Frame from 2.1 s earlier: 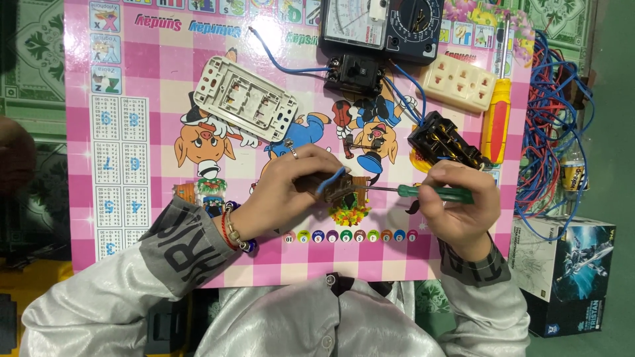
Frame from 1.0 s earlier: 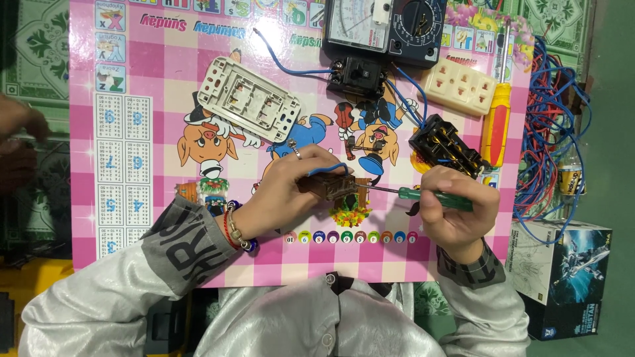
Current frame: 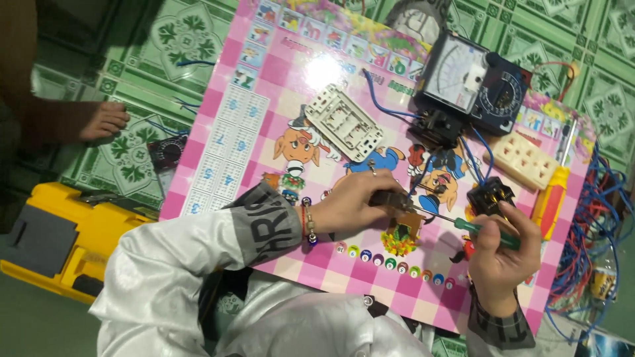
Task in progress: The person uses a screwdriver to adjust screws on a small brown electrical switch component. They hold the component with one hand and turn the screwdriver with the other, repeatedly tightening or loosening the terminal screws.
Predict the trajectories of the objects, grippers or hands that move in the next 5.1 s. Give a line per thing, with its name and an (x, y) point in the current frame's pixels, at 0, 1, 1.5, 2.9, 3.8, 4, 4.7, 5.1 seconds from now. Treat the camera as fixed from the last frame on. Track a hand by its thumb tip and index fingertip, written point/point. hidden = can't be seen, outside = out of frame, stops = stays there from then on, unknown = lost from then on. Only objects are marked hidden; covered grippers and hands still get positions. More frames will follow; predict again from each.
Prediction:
green-handled screwdriver: (464, 226) (455, 237) (481, 239) (455, 250) (458, 233) (456, 236) (447, 251) (457, 246)
small brown electrical switch: (394, 201) (385, 199) (391, 205) (393, 216) (398, 211) (398, 209) (392, 214) (394, 214)
short blue wire: (408, 183) (412, 169) (386, 174) (400, 196) (406, 166) (408, 166) (406, 175) (373, 172)
left hand: (394, 213)/(400, 199) (392, 218)/(392, 210) (402, 225)/(407, 205) (400, 229)/(408, 209) (404, 226)/(396, 209) (403, 224)/(398, 207) (391, 226)/(396, 212) (397, 216)/(404, 206)
right hand: (492, 222)/(507, 208) (469, 243)/(478, 240) (517, 247)/(522, 240) (469, 264)/(466, 265) (474, 233)/(496, 228) (470, 237)/(494, 234) (451, 260)/(458, 266) (467, 252)/(463, 255)

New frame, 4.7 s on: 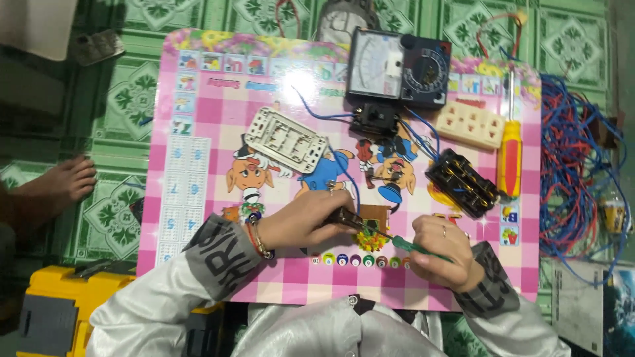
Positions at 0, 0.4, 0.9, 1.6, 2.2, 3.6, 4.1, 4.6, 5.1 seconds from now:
green-handled screwdriver: (401, 243) (408, 235) (396, 205) (386, 221) (384, 217) (390, 233) (390, 228) (388, 222) (409, 223)
small brown electrical switch: (345, 218) (345, 218) (336, 205) (334, 214) hidden (339, 223) (340, 219) (340, 218) (333, 231)
short blue wire: (348, 177) (314, 184) (322, 188) (346, 203) (346, 204) (342, 188) (349, 187) (354, 192) (315, 183)
left hand: (348, 230)/(349, 216) (348, 219)/(353, 208) (336, 191)/(337, 191) (340, 206)/(338, 202) (344, 209)/(336, 202) (336, 224)/(339, 210) (335, 216)/(338, 206) (343, 209)/(342, 206) (341, 226)/(343, 213)
right hand: (409, 250)/(410, 257) (420, 239)/(415, 243) (398, 209)/(396, 199) (381, 222)/(386, 217) (379, 222)/(382, 220) (392, 233)/(396, 232) (386, 229)/(392, 224) (379, 223)/(389, 220) (407, 228)/(408, 216)

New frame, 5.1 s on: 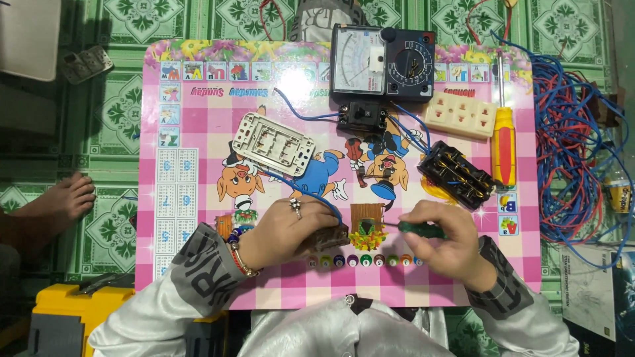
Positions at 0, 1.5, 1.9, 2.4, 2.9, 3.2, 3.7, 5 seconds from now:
green-handled screwdriver: (404, 226) (393, 251) (400, 242) (396, 237) (387, 237) (387, 237) (393, 236) (380, 229)
small brown electrical switch: (327, 239) (328, 249) (334, 242) (334, 237) (332, 224) (326, 233) (330, 232) (321, 224)
short blue wire: (306, 192) (302, 198) (305, 195) (307, 196) (294, 191) (290, 187) (294, 194) (304, 169)
left hand: (334, 233)/(336, 220) (331, 250)/(335, 234) (332, 239)/(343, 224) (339, 229)/(347, 219) (333, 221)/(338, 210) (327, 231)/(333, 216) (332, 224)/(336, 223) (327, 214)/(333, 208)
right hand: (402, 231)/(402, 219) (390, 254)/(389, 241) (394, 245)/(394, 234) (391, 236)/(394, 228) (385, 235)/(386, 226) (386, 240)/(384, 230) (389, 239)/(391, 230) (377, 231)/(376, 225)

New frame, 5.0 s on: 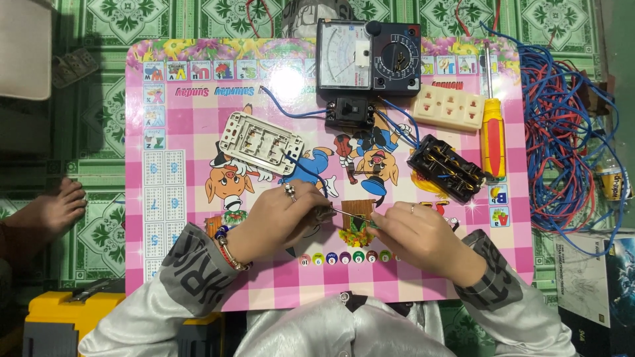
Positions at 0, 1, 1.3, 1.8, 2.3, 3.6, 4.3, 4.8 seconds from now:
green-handled screwdriver: (374, 223) (386, 233) (384, 231) (400, 210) (401, 203) (407, 231) (378, 241) (378, 241)
small brown electrical switch: (315, 220) (320, 228) (322, 225) (320, 210) (321, 213) (337, 239) (350, 241) (350, 241)
short blue wire: (295, 166) (282, 199) (288, 203) (287, 177) (281, 187) (295, 252) (304, 261) (304, 258)
left hand: (321, 211)/(326, 204) (327, 221)/(328, 215) (325, 220)/(327, 210) (311, 204)/(326, 192) (308, 201)/(331, 194) (345, 266)/(345, 219) (341, 238)/(343, 230) (339, 231)/(338, 231)
right hand: (371, 226)/(370, 220) (381, 232)/(383, 223) (381, 228)/(381, 223) (403, 213)/(400, 201) (412, 212)/(409, 202) (416, 212)/(404, 230) (359, 246)/(380, 261) (359, 242)/(378, 259)

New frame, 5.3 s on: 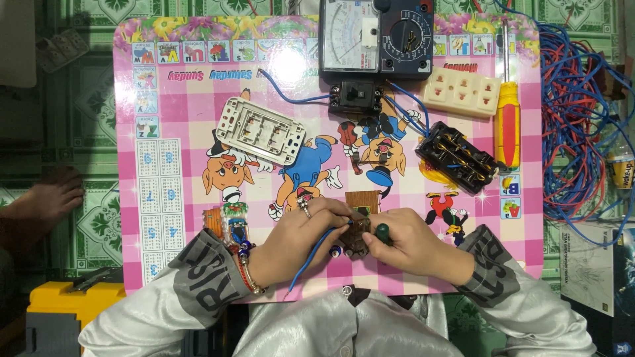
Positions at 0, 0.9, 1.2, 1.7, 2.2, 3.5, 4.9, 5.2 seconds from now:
green-handled screwdriver: (382, 234) (381, 231) (381, 233) (384, 233) (403, 204) (445, 243) (415, 262) (416, 243)
small brown electrical switch: (354, 235) (354, 228) (355, 229) (357, 226) (366, 202) (353, 247) (353, 258) (357, 248)
short blue wire: (311, 257) (314, 260) (309, 257) (303, 252) (292, 247) (337, 154) stops
left hand: (346, 225)/(346, 224) (349, 223)/(346, 226) (347, 225)/(344, 226) (343, 225)/(342, 226) (337, 224)/(338, 223) (355, 269)/(361, 223) (351, 282)/(363, 231) (357, 264)/(362, 221)
right hand: (362, 232)/(383, 247) (363, 231)/(385, 240) (365, 232)/(389, 241) (367, 231)/(388, 237) (385, 199)/(404, 213) (470, 238)/(461, 235) (433, 267)/(428, 260) (438, 239)/(422, 247)

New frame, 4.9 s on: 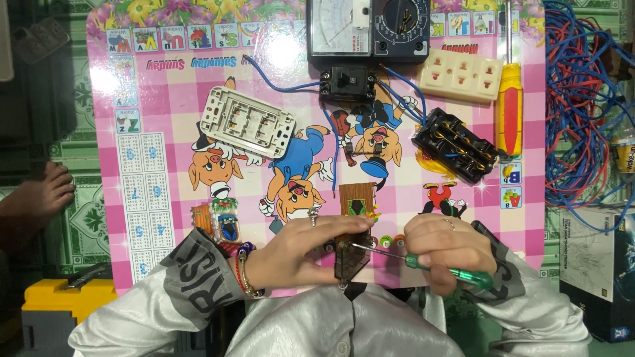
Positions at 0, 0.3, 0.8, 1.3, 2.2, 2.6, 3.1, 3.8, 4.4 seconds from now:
green-handled screwdriver: (417, 262) (418, 240) (451, 207) (439, 215) (397, 253) (397, 260) (399, 258) (388, 261) (386, 262)
small brown electrical switch: (351, 256) (356, 245) (350, 226) (356, 223) (357, 218) (356, 217) (357, 217) (356, 210) (356, 208)
left hand: (349, 280)/(362, 228) (356, 262)/(362, 217) (341, 234)/(346, 214) (344, 242)/(345, 225) (348, 236)/(336, 229) (345, 245)/(334, 232) (343, 241)/(332, 225) stops
right hand: (436, 268)/(430, 259) (442, 237)/(424, 244) (481, 188)/(470, 198) (460, 202)/(449, 210) (399, 256)/(396, 256) (404, 258)/(405, 259) (405, 256)/(408, 256) (388, 268)/(389, 265) (381, 272)/(385, 272)

